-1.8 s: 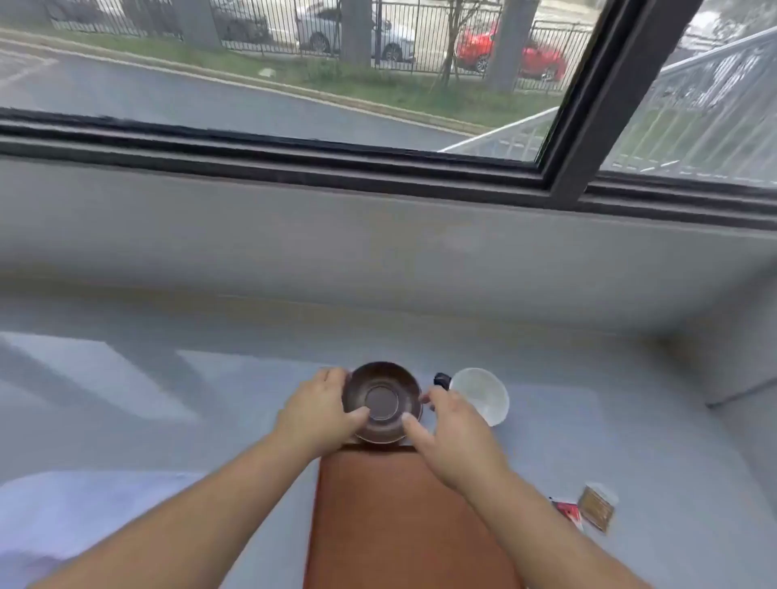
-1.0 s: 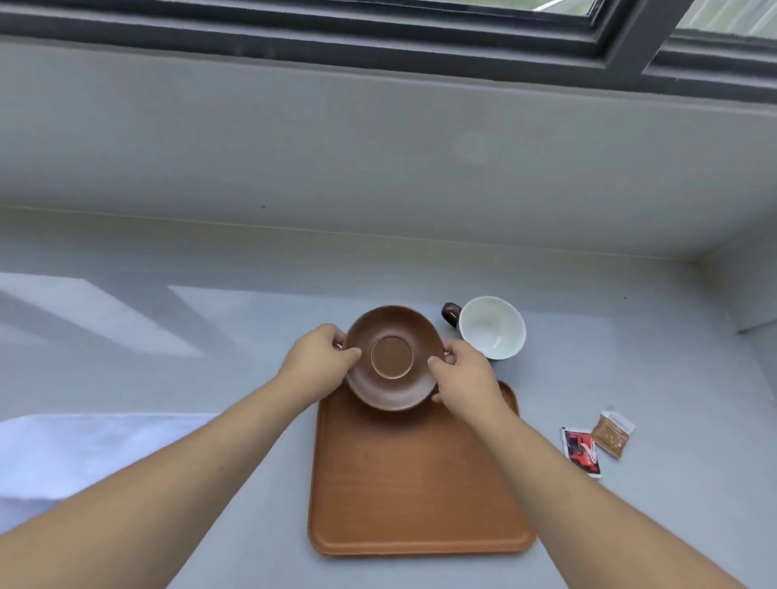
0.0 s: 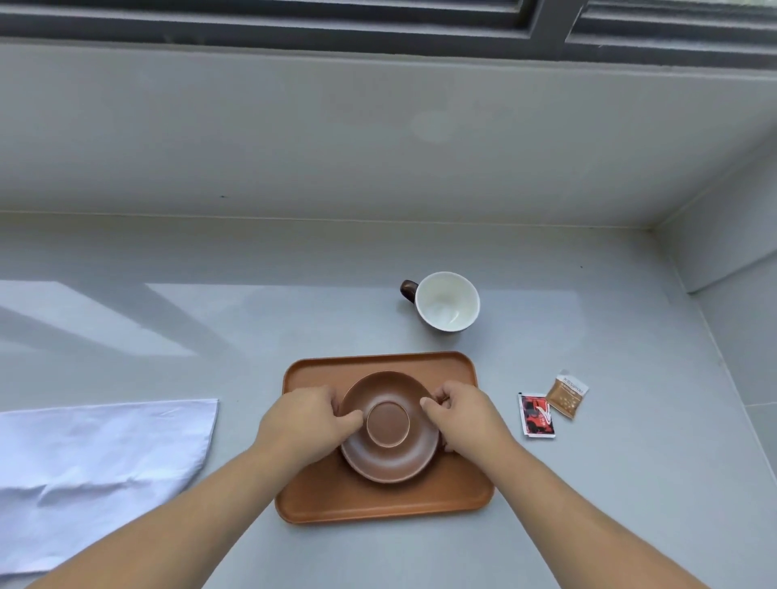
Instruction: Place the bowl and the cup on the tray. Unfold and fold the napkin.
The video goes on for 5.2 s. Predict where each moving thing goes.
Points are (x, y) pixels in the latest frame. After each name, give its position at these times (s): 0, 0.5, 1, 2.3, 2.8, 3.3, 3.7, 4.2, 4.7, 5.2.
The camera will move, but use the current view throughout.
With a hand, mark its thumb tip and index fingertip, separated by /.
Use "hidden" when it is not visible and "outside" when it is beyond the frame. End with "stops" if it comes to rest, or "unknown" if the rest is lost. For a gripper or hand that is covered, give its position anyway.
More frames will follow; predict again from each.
brown cup with white interior: (447, 302) (446, 303) (409, 393) (405, 416) stops
white cloth napkin: (91, 477) (91, 477) (91, 477) (91, 477) (71, 471) (51, 482) (79, 460) (11, 541) (2, 542) (51, 492)
left hand: (356, 412)/(324, 419) (403, 303)/(403, 276) (361, 402)/(357, 394) (89, 559)/(91, 514) outside/(34, 577) (38, 520)/(29, 540) (67, 491)/(67, 514) (30, 482)/(35, 507) outside outside
right hand: (427, 397)/(435, 407) (469, 316)/(469, 308) (440, 398)/(427, 388) (139, 530)/(141, 510) (78, 571)/(101, 527) (73, 505)/(96, 517) (89, 477)/(106, 485) (37, 476)/(50, 470) outside/(44, 492) (125, 434)/(119, 434)

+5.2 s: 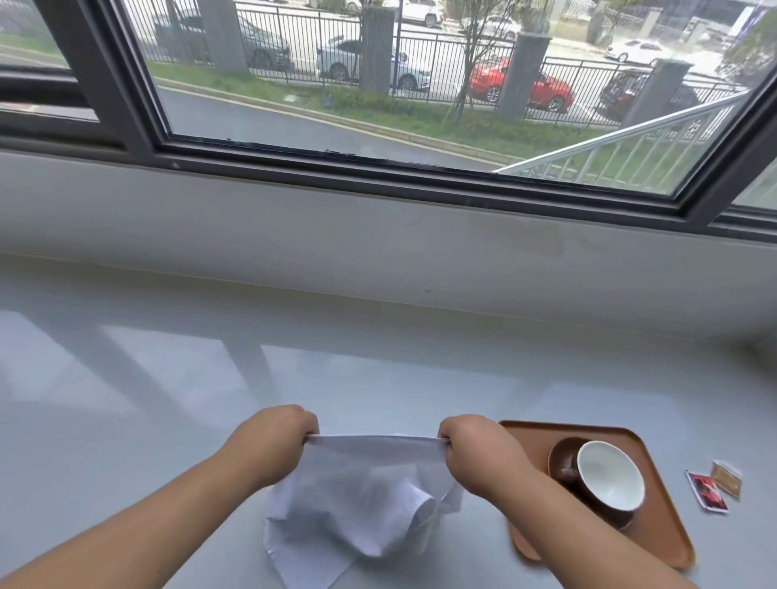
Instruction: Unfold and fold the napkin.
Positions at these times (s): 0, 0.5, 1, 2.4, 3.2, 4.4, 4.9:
white cloth napkin: (364, 498) (386, 355) (412, 335) (389, 430) (385, 406) (384, 398) (361, 464)
left hand: (288, 433)/(305, 440) (293, 252)/(282, 256) (286, 358)/(287, 362) (304, 395)/(308, 401) (296, 361)/(283, 375) (300, 360)/(285, 372) (260, 426)/(240, 432)
right hand: (466, 447)/(449, 449) (531, 275)/(521, 277) (557, 374)/(547, 367) (477, 398)/(477, 405) (470, 355)/(474, 361) (465, 348)/(471, 356) (450, 407)/(458, 415)

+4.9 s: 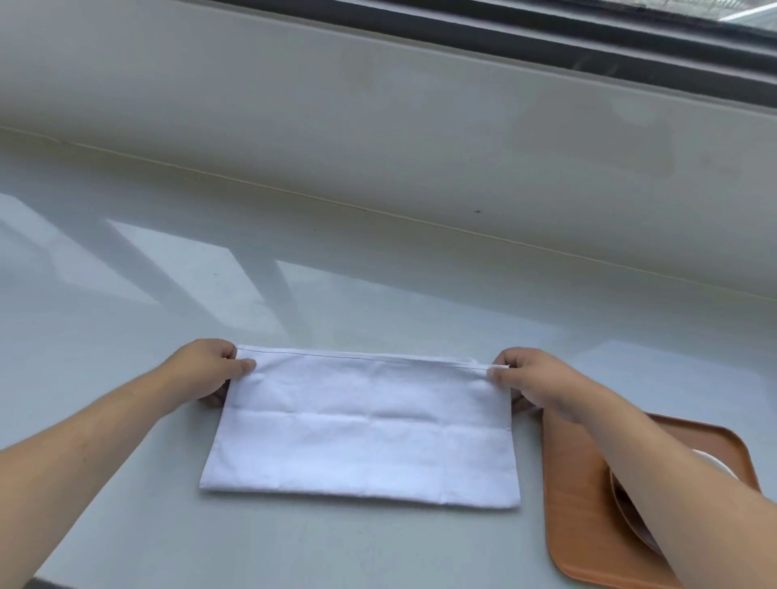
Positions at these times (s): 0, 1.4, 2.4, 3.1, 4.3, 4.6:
white cloth napkin: (368, 426) (372, 417) (368, 413) (372, 380) (373, 395) (376, 418)
left hand: (248, 366)/(221, 373) (242, 354)/(226, 378) (239, 493)/(252, 456) (256, 350)/(252, 366) (251, 391)/(251, 376) (276, 461)/(278, 453)
right hand: (490, 373)/(499, 385) (498, 351)/(504, 363) (500, 448)/(494, 449) (492, 352)/(493, 358) (382, 451)/(388, 414) (324, 511)/(327, 455)

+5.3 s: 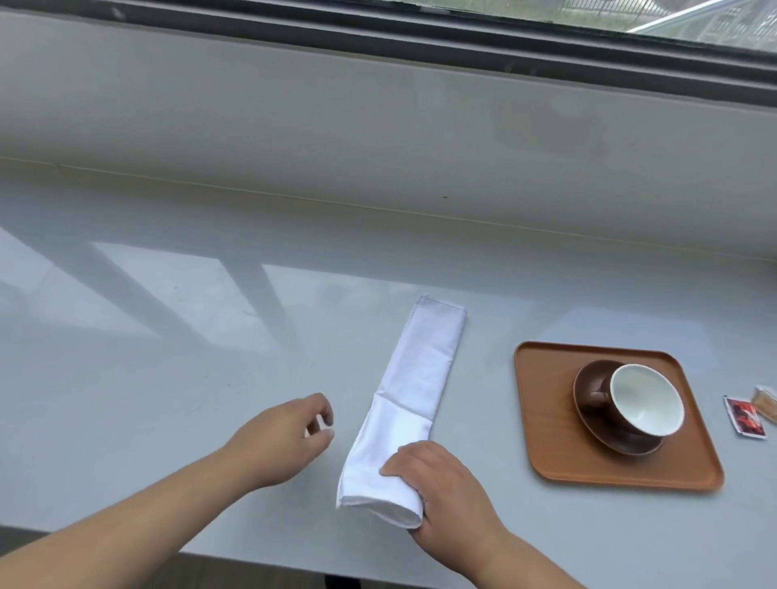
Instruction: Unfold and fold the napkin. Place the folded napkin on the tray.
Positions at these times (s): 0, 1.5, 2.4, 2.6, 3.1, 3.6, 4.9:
white cloth napkin: (403, 407) (429, 371) (428, 393) (428, 405) (430, 399) (429, 394) (532, 405)
left hand: (330, 426)/(328, 422) (403, 411)/(392, 425) (407, 431)/(394, 447) (381, 418)/(402, 392) (415, 437)/(414, 425) (406, 384)/(402, 420) (508, 409)/(500, 427)
right hand: (395, 500)/(384, 475) (449, 321)/(451, 324) (452, 463)/(437, 444) (448, 465)/(436, 457) (451, 406)/(450, 404) (444, 365)/(444, 363) (556, 383)/(558, 383)

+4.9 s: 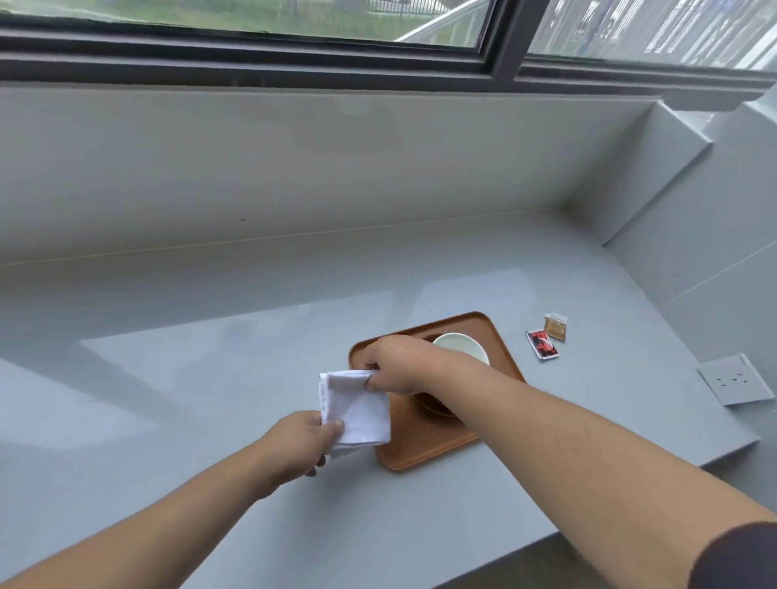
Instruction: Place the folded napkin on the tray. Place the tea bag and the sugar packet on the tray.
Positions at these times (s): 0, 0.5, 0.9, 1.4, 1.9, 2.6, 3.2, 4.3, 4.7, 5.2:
white cloth napkin: (357, 410) (384, 419) (398, 422) (403, 426) (402, 425) (401, 431) (400, 428) (398, 434) (397, 435) (395, 441)
left hand: (337, 423)/(336, 444) (374, 436)/(356, 452) (390, 440)/(365, 456) (397, 444)/(368, 457) (394, 445)/(364, 454) (389, 448)/(366, 450) (389, 448)/(369, 452) (384, 458)/(362, 454) (387, 459)/(363, 456) (418, 341)/(413, 348)
right hand: (373, 381)/(373, 381) (398, 380)/(400, 381) (410, 378)/(411, 379) (373, 394)/(399, 384) (376, 393)/(393, 380) (377, 396)/(396, 391) (399, 399)/(403, 385) (377, 403)/(400, 389) (368, 397)/(394, 387) (449, 305)/(446, 305)

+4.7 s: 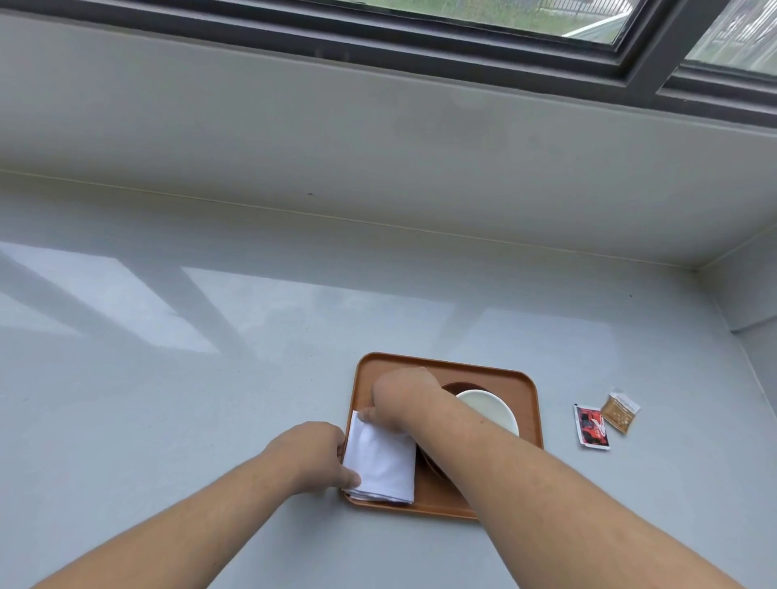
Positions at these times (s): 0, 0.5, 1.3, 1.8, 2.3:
red tea bag packet: (591, 427) (591, 427) (594, 428) (511, 379) (499, 380)
brown sugar packet: (619, 412) (619, 412) (616, 415) (613, 416) (529, 384)
left hand: (354, 481)/(332, 467) (427, 371)/(418, 377) (601, 438)/(579, 401) (512, 372)/(511, 364) (500, 373)/(495, 365)
right hand: (360, 408)/(392, 409) (476, 344)/(474, 343) (620, 411)/(631, 401) (611, 414)/(619, 412) (538, 380)/(533, 379)

